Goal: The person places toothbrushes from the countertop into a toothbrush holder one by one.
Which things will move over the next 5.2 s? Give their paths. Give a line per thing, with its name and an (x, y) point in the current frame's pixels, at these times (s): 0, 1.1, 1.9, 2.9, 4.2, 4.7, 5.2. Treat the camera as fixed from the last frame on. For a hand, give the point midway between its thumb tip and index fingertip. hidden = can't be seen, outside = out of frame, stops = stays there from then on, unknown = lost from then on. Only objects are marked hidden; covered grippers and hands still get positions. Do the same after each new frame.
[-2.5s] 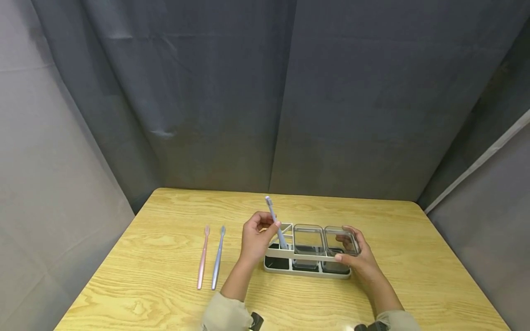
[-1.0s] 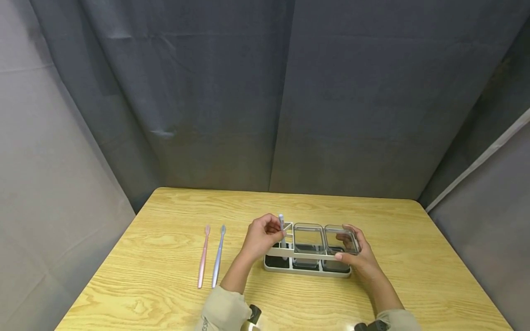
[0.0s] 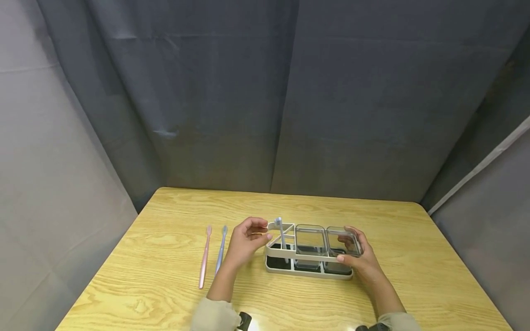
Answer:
left hand: (277, 228) (253, 238) (236, 243) (219, 247) (215, 254) stops

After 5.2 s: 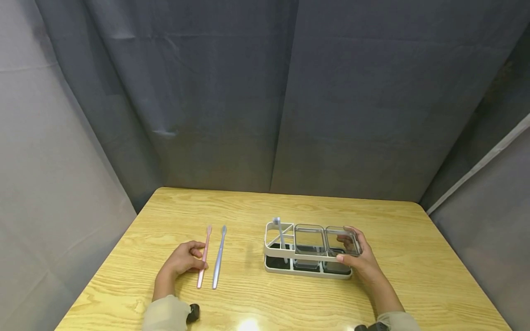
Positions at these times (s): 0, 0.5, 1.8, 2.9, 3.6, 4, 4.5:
pink toothbrush: (205, 257) (202, 257) (209, 249) (222, 236) (233, 225) (236, 221) (244, 222)
left hand: (216, 253) (212, 252) (219, 245) (232, 232) (244, 224) (247, 221) (253, 219)

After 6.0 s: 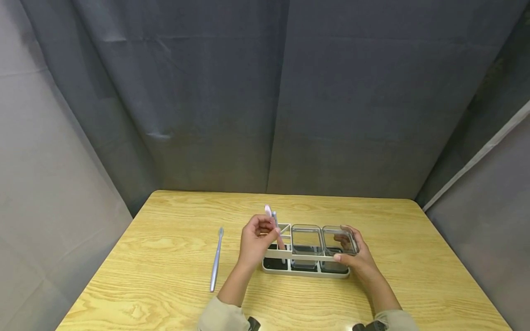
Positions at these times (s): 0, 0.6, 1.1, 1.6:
pink toothbrush: (276, 232) (279, 238) (280, 242) (280, 243)

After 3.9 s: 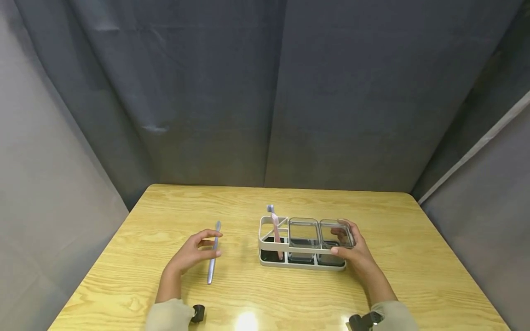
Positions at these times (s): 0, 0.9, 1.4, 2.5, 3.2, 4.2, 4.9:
periwinkle blue toothbrush: (214, 253) (214, 253) (216, 253) (213, 248) (216, 242) (227, 236) (234, 227)
left hand: (230, 241) (225, 243) (226, 246) (224, 242) (225, 235) (236, 230) (243, 221)

